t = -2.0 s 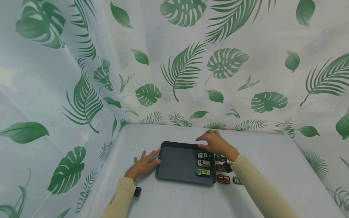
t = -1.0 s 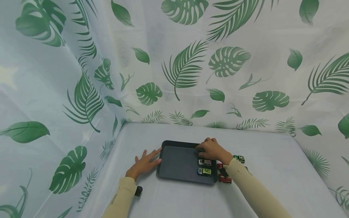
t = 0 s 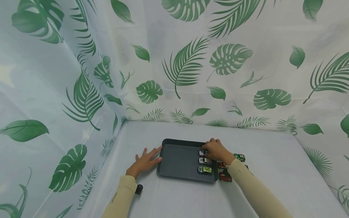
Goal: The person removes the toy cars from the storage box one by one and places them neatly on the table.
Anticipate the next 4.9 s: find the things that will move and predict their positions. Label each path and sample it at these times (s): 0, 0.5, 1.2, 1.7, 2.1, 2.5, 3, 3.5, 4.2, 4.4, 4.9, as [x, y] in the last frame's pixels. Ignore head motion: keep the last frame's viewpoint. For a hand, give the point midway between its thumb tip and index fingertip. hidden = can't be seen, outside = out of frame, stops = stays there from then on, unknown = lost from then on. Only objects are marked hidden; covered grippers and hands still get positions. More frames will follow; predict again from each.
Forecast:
white and black toy police car: [205, 153] [205, 151] [209, 147] [217, 145] [225, 146] [234, 147] [244, 150] [252, 153] [254, 159] stops
right hand: [208, 153] [208, 151] [212, 147] [221, 146] [228, 147] [237, 149] [248, 152] [256, 155] [260, 160] stops

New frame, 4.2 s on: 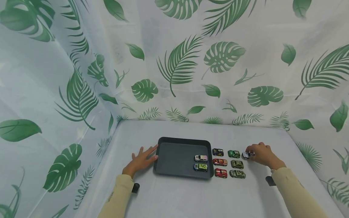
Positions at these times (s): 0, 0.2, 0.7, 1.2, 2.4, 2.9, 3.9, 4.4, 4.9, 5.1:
right hand: [254, 156] [253, 157] [253, 157] [253, 156] [235, 144] [223, 142] [205, 151] [205, 156] stops

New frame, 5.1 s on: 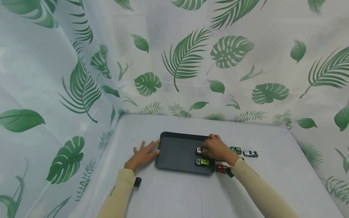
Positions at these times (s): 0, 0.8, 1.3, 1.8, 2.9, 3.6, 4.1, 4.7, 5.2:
white and pink toy car: [202, 151] [211, 146] [221, 148] [234, 152] [258, 162] [254, 163] stops
right hand: [207, 150] [216, 146] [229, 149] [240, 153] [265, 163] [260, 164] [259, 164] [259, 162] [260, 160]

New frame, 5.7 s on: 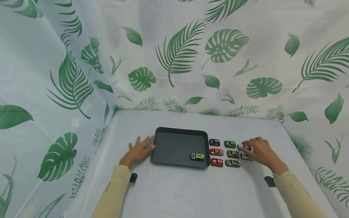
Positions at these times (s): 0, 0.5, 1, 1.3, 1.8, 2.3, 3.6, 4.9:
right hand: [246, 147] [236, 140] [224, 138] [216, 135] [203, 138] [199, 144] [200, 156] [202, 153]

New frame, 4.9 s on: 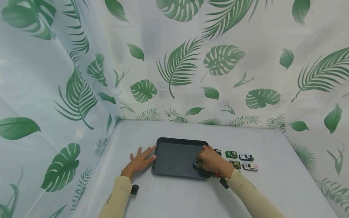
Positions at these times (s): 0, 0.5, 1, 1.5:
lime green and blue toy car: [199, 164] [204, 160] [217, 161] [235, 165]
right hand: [203, 164] [207, 161] [222, 162] [242, 169]

